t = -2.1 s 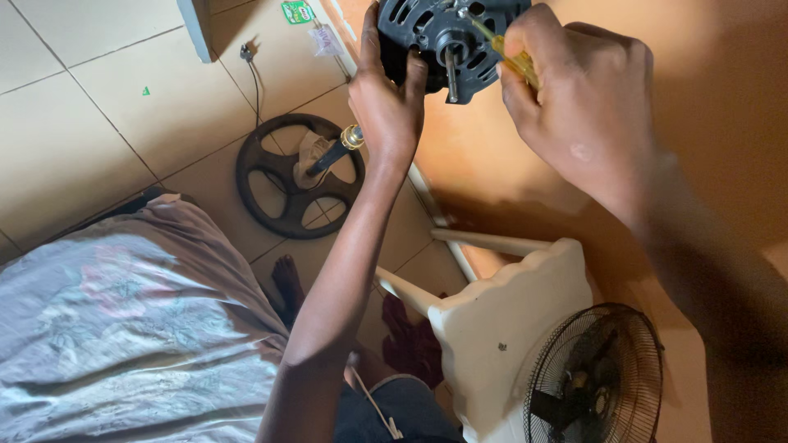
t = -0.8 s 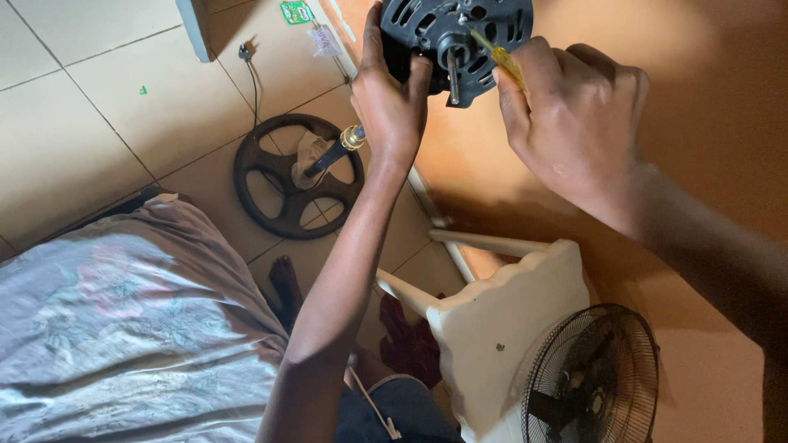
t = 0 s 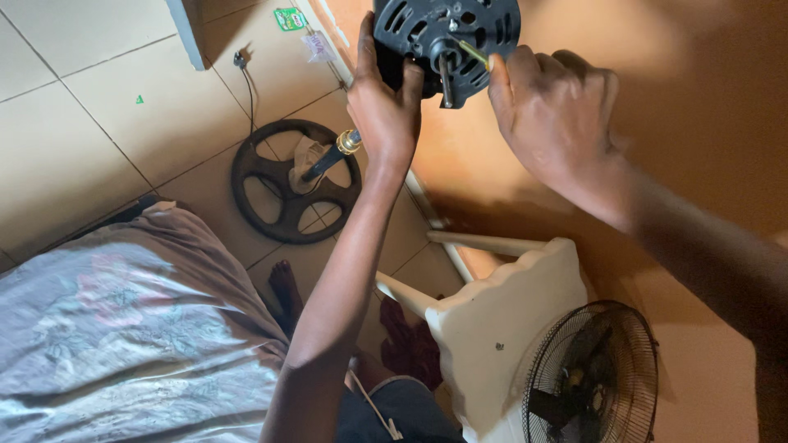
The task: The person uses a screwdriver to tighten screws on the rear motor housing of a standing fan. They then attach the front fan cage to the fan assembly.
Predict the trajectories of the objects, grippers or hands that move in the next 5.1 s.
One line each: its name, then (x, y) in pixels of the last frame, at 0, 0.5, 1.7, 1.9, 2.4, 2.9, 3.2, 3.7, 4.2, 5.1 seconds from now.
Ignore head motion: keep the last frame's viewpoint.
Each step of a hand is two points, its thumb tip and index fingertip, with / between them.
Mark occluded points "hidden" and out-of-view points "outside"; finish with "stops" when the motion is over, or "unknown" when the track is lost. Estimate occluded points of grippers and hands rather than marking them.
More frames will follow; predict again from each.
yellow-handled screwdriver: (484, 60) (510, 94) (481, 100) (482, 100) (483, 98) (495, 94) (492, 89) (489, 83) (481, 76) (480, 77)
small silver screw: (453, 25) (453, 25) (453, 25) (453, 25) (453, 25) (453, 25) (469, 38) (463, 38) (461, 40) (457, 45)
left hand: (412, 62)/(363, 10) (419, 71)/(380, 22) (420, 75)/(373, 27) stops
right hand: (493, 63)/(516, 74) (516, 102)/(518, 115) (480, 111)/(488, 116) (478, 110)/(488, 114) (484, 111)/(492, 118) (492, 96)/(505, 105) (484, 94)/(497, 102) (487, 88)/(501, 92) (486, 90)/(495, 88) (481, 87)/(496, 103)

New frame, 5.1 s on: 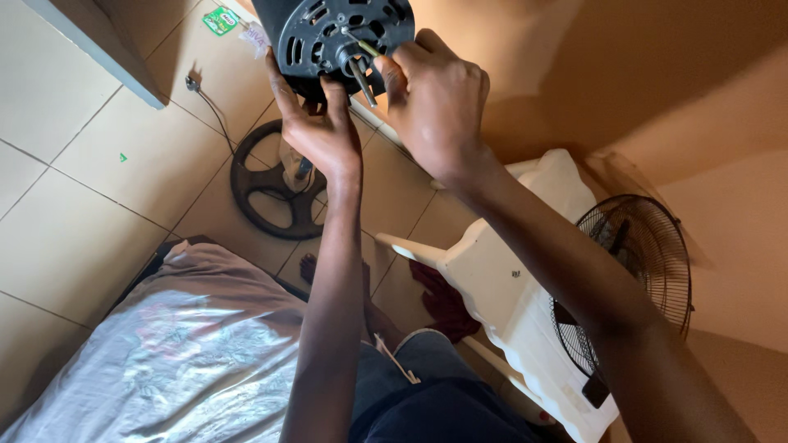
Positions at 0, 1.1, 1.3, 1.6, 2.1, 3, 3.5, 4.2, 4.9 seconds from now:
yellow-handled screwdriver: (374, 53) (380, 54) (372, 43) (380, 49) (374, 49) (365, 26) stops
black standing fan motor head: (339, 31) (337, 23) (339, 26) (335, 23) (329, 22) (328, 15) stops
small silver screw: (343, 31) (348, 26) (350, 26) (343, 20) (339, 15) (338, 8) (338, 9) (338, 8) (337, 16)
left hand: (326, 74)/(266, 50) (329, 73)/(271, 45) (328, 72)/(268, 41) (325, 65)/(264, 38) (321, 62)/(260, 36) (321, 64)/(263, 36) (320, 64)/(260, 34) (322, 60)/(259, 30) (322, 68)/(259, 39)
right hand: (381, 61)/(400, 71) (388, 68)/(393, 54) (396, 74)/(395, 62) (384, 54)/(394, 39) (365, 61)/(387, 36) (376, 33)/(383, 26) (396, 52)/(387, 30) (390, 53)/(387, 33) (404, 54)/(386, 22)

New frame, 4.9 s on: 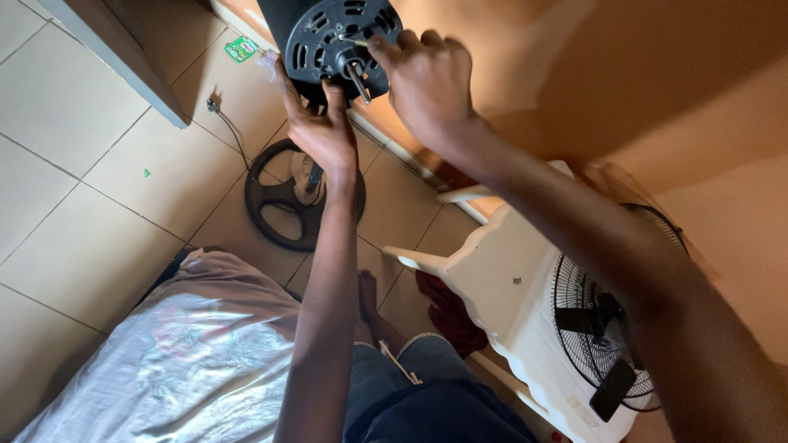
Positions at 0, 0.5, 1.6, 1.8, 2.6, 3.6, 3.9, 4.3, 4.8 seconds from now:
yellow-handled screwdriver: (364, 43) (377, 61) (372, 45) (372, 46) hidden (529, 279) (526, 291) (525, 295) (509, 280)
black standing fan motor head: (335, 34) (333, 43) (336, 45) (334, 45) (334, 50) (305, 105) (297, 134) stops
left hand: (328, 82)/(275, 58) (323, 82)/(269, 57) (324, 79)/(273, 45) (327, 82)/(278, 46) (325, 79)/(276, 43) (301, 167)/(260, 126) (330, 235)/(308, 217) (348, 307)/(336, 292) (329, 275)/(320, 259)
right hand: (399, 67)/(382, 41) (377, 77)/(388, 48) (378, 47)/(389, 42) (384, 56)/(388, 43) unknown

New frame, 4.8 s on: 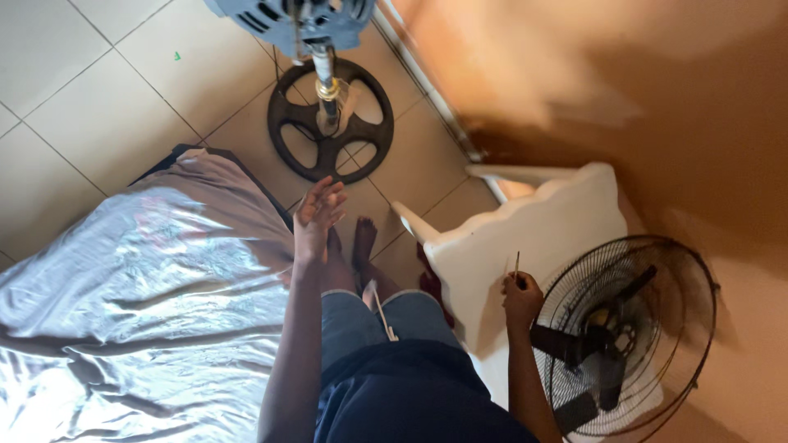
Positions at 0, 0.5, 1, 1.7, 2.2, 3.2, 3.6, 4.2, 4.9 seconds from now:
yellow-handled screwdriver: (517, 273) (455, 90) outside outside outside outside outside outside outside
black standing fan motor head: (295, 15) (295, 15) outside outside outside outside outside stops
left hand: (331, 198)/(328, 180) (334, 88)/(319, 62) (369, 25)/(268, 3) (369, 20)/outside (371, 14)/outside (380, 17)/outside (384, 28)/outside stops
right hand: (507, 275)/(508, 274) (441, 100)/(440, 93) outside outside outside outside outside outside (416, 3)/outside

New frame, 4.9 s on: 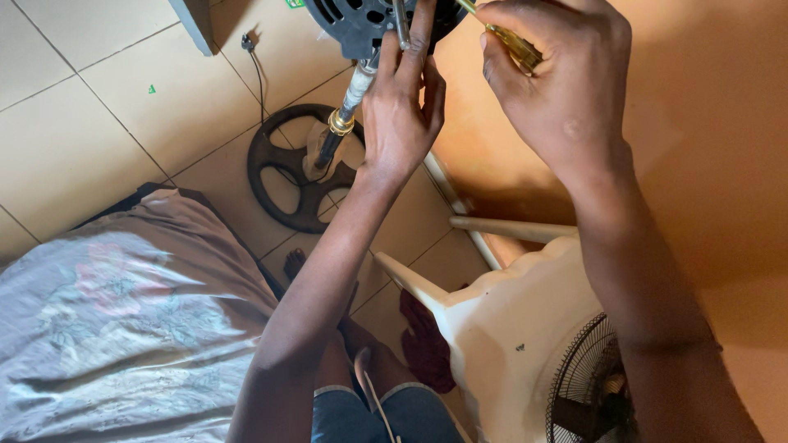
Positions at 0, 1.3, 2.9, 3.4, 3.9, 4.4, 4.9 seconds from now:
yellow-handled screwdriver: (502, 33) (497, 19) hidden hidden hidden (506, 34) (492, 19)
right hand: (501, 48)/(490, 19) (502, 30)/(497, 13) unknown

